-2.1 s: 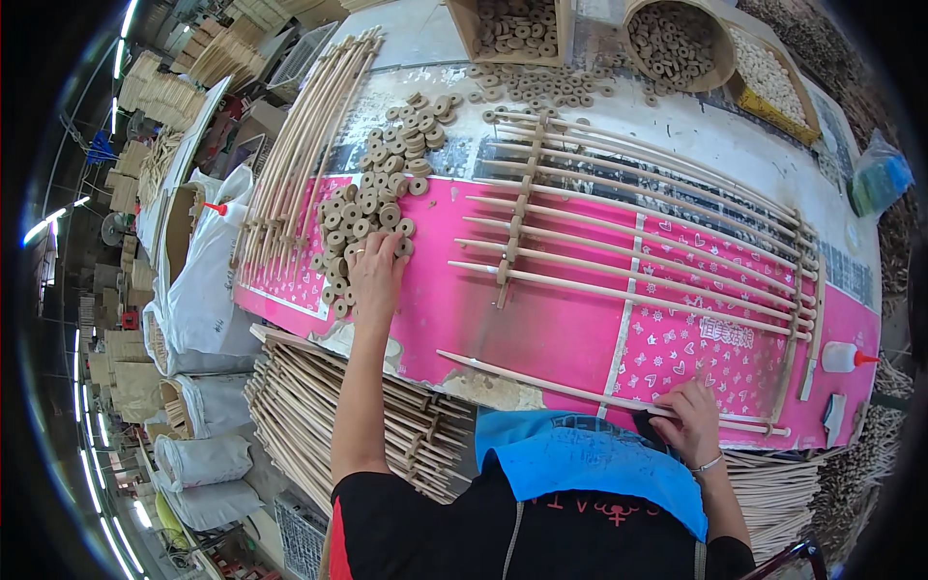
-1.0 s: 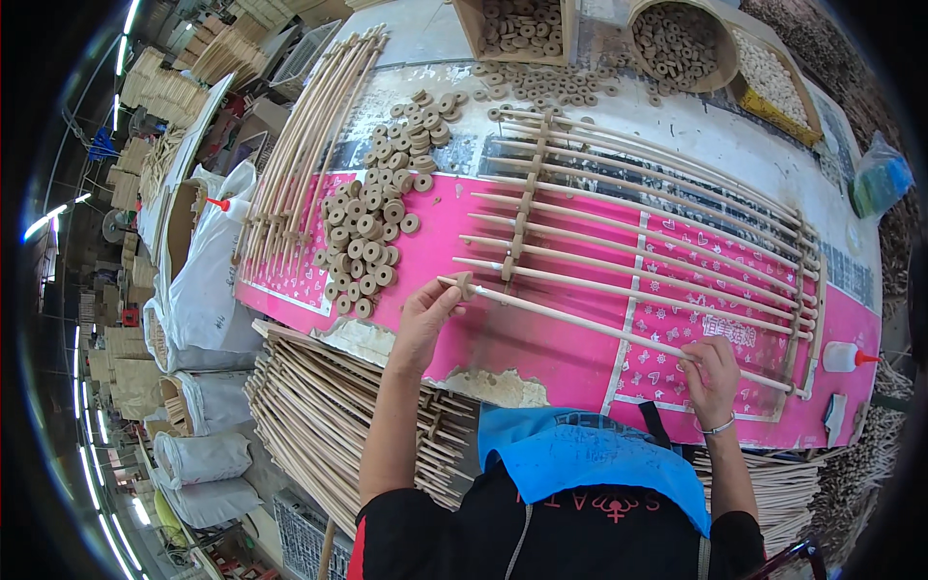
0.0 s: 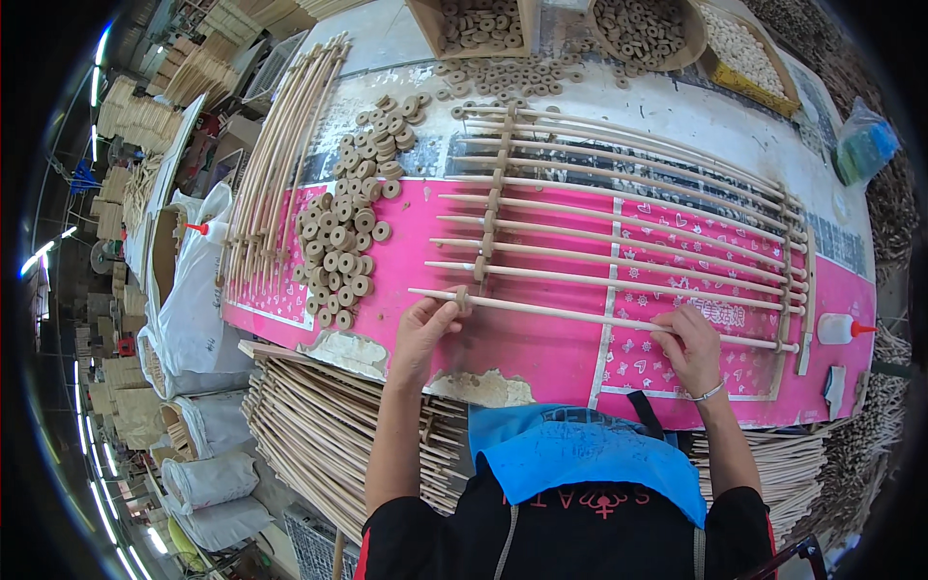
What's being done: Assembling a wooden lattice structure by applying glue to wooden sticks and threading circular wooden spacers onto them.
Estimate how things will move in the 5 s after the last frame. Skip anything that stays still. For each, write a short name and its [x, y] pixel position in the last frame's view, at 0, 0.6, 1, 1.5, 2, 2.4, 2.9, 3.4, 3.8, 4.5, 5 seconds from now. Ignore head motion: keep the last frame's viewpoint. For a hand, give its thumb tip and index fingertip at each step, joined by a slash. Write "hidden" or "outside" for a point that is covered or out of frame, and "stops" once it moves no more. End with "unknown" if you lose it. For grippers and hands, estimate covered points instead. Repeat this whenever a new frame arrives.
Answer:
pointed wooden stick: [609, 320] [629, 317] [645, 320] [625, 315] [622, 307] [623, 286] [622, 290] [625, 296] [624, 315] [640, 319] [638, 320]
round wooden spacer: [463, 302] [465, 294] [468, 291] [480, 294] [480, 284] [464, 264] [449, 266] [475, 273] [473, 290] stops
left hand: [451, 303]/[458, 296] [464, 311]/[459, 284] [460, 308]/[456, 280] [454, 287]/[444, 261] [469, 283]/[475, 246] [460, 284]/[465, 246] [449, 285]/[448, 250] [468, 292]/[473, 256] [470, 310]/[475, 273] [457, 309]/[462, 282] [535, 258]/[544, 223]
right hand: [657, 334]/[664, 325] [649, 327]/[657, 319] [648, 324]/[658, 316] [689, 301]/[693, 288] [694, 300]/[696, 290] [696, 299]/[697, 289] [699, 302]/[699, 291] [697, 308]/[698, 296] [693, 327]/[696, 314] [670, 327]/[673, 319] [669, 359]/[673, 347]

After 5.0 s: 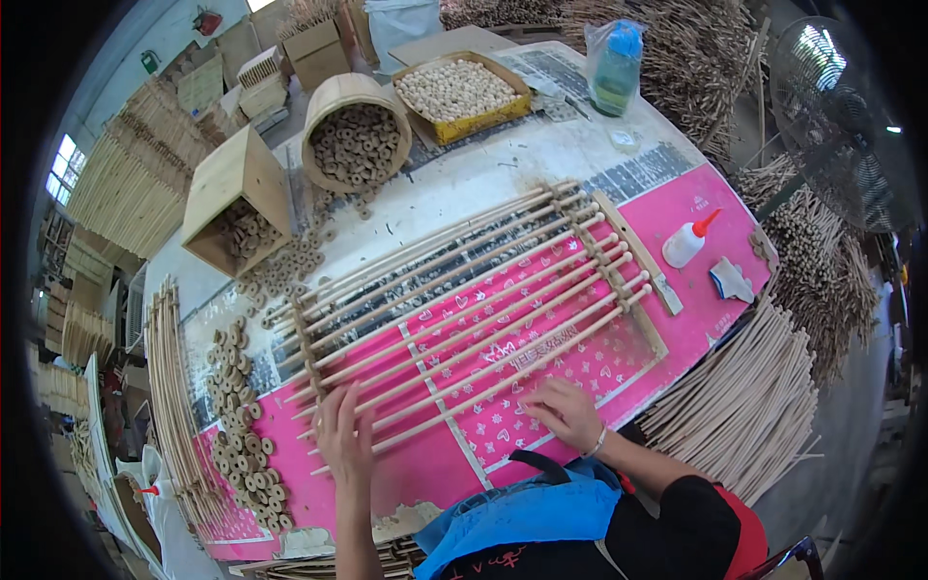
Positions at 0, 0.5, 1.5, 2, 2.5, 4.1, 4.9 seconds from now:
pair of sticks with spacers: [418, 248] [418, 248] [247, 281] [161, 385] [170, 381] hidden hidden
pair of sticks with spacers: [431, 275] [431, 275] [431, 275] [431, 275] [431, 275] [265, 295] [164, 399]
left hand: [370, 412]/[355, 386] [398, 281]/[396, 260] [229, 323]/[222, 312] [169, 413]/[165, 413] [177, 408]/[172, 407] [255, 334]/[254, 331] [173, 431]/[171, 432]
right hand: [531, 410]/[528, 398] [539, 410]/[535, 402] [550, 389]/[545, 383] [558, 394]/[554, 390] [576, 392]/[574, 387] [548, 382]/[543, 376] [578, 382]/[576, 377]

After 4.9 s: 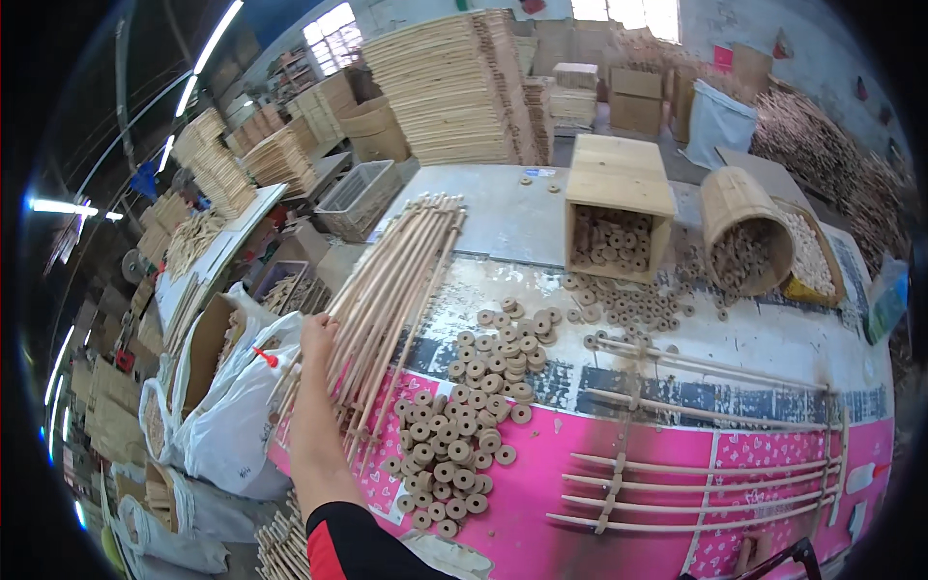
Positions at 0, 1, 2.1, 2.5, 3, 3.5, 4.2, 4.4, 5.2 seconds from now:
pair of sticks with spacers: [713, 393] [713, 393] [444, 282] [355, 279] hidden hidden hidden hidden hidden
pair of sticks with spacers: [703, 480] [703, 480] [703, 480] [703, 480] [703, 480] [703, 480] [703, 480] [706, 471] [488, 361]
left hand: [329, 328]/[324, 326] [693, 414]/[715, 371] [449, 309]/[447, 303] [347, 321]/[340, 317] [402, 343]/[395, 340] [405, 357]/[405, 355] [667, 467]/[682, 442] [674, 488]/[688, 468] [465, 392]/[464, 387]

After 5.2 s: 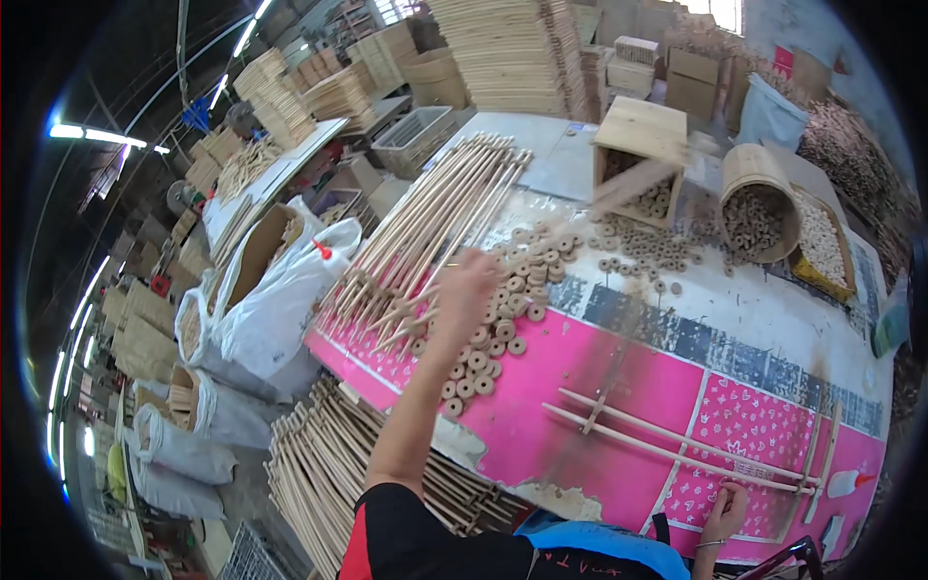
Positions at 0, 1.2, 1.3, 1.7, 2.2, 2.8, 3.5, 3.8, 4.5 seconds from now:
pointed wooden stick: [679, 458] [679, 458] [679, 458] [679, 458] [670, 447] [452, 208] [437, 211] hidden hidden
pair of sticks with spacers: [522, 255] [437, 232] hidden hidden hidden hidden hidden hidden hidden
pointed wooden stick: [684, 441] [684, 441] [684, 441] [684, 441] [679, 431] [459, 199] [442, 213] hidden hidden
left hand: [499, 280]/[500, 275] [431, 264]/[426, 247] [457, 260]/[454, 237] [640, 456]/[663, 432] [648, 442]/[652, 436] [434, 252]/[431, 242] [411, 257]/[406, 249] [410, 265]/[406, 254] [629, 444]/[649, 425]

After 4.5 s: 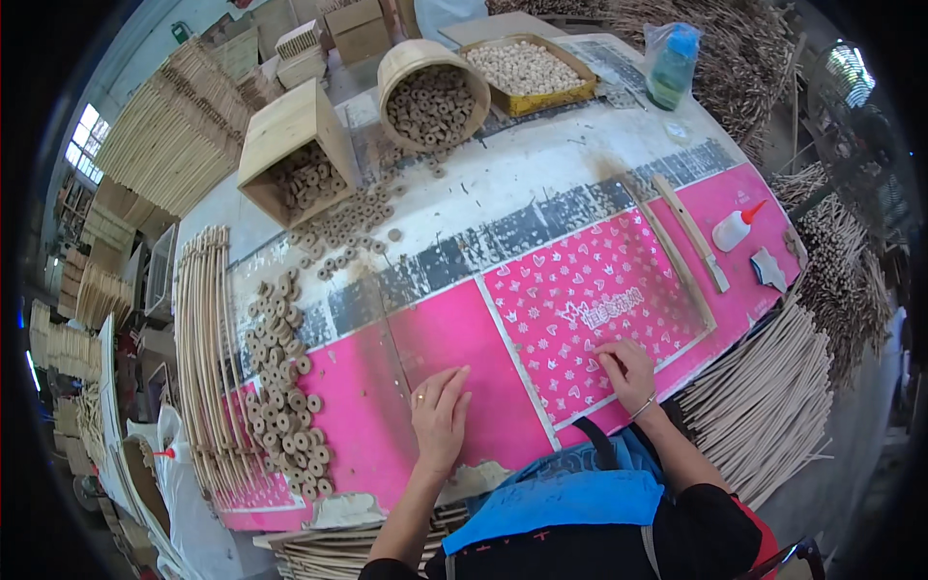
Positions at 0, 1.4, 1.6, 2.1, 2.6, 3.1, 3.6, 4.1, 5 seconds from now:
white work glove with blue cuff: [767, 270] [608, 175] [639, 234] [413, 406] [604, 364] [736, 314] stops
left hand: [464, 397]/[462, 371] [492, 436]/[494, 420] [493, 434]/[491, 418] [384, 464]/[376, 454] [388, 459]/[373, 448] [596, 351]/[600, 338] [608, 367]/[615, 356] [619, 366]/[625, 357] [615, 363]/[621, 352]
right hand: [610, 358]/[608, 354] [609, 182]/[608, 177] [646, 241]/[645, 231] [413, 408]/[405, 398] [598, 379]/[596, 367] [745, 322]/[753, 310] [739, 407]/[764, 431] [736, 406]/[765, 417] [758, 406]/[759, 403]

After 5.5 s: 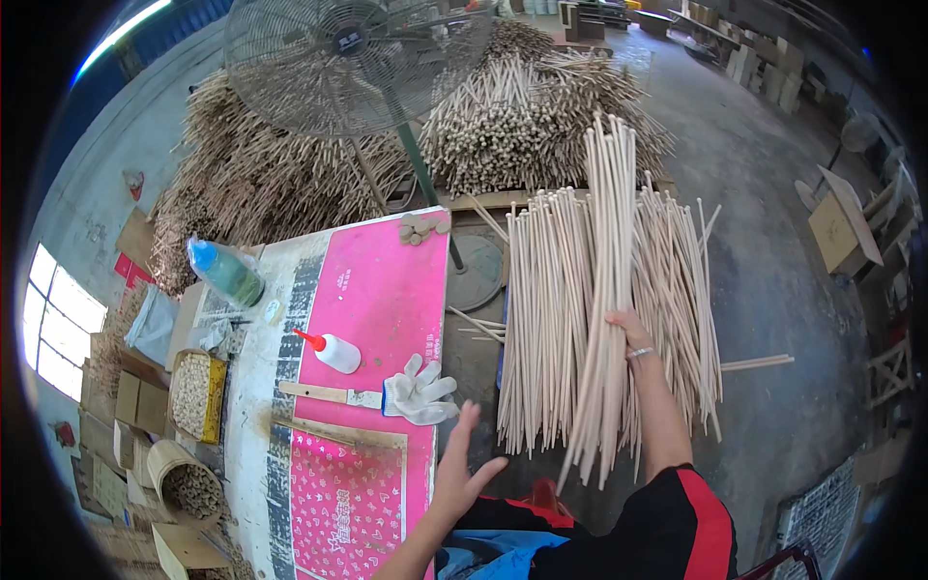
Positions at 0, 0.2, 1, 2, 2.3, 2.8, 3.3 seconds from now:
bundle of wooden sticks: [609, 297] [589, 291] [536, 323] [540, 313] [536, 312] outside outside
left hand: [503, 464]/[466, 409] [557, 417]/[509, 354] [517, 428]/[504, 384] [514, 429]/[501, 389] [499, 439]/[476, 363] outside outside
right hand: [605, 316]/[599, 300] [580, 304]/[560, 286] [519, 340]/[496, 324] [605, 321]/[596, 318] [572, 292]/[510, 286] [389, 577]/[378, 576] [379, 577]/[364, 576]

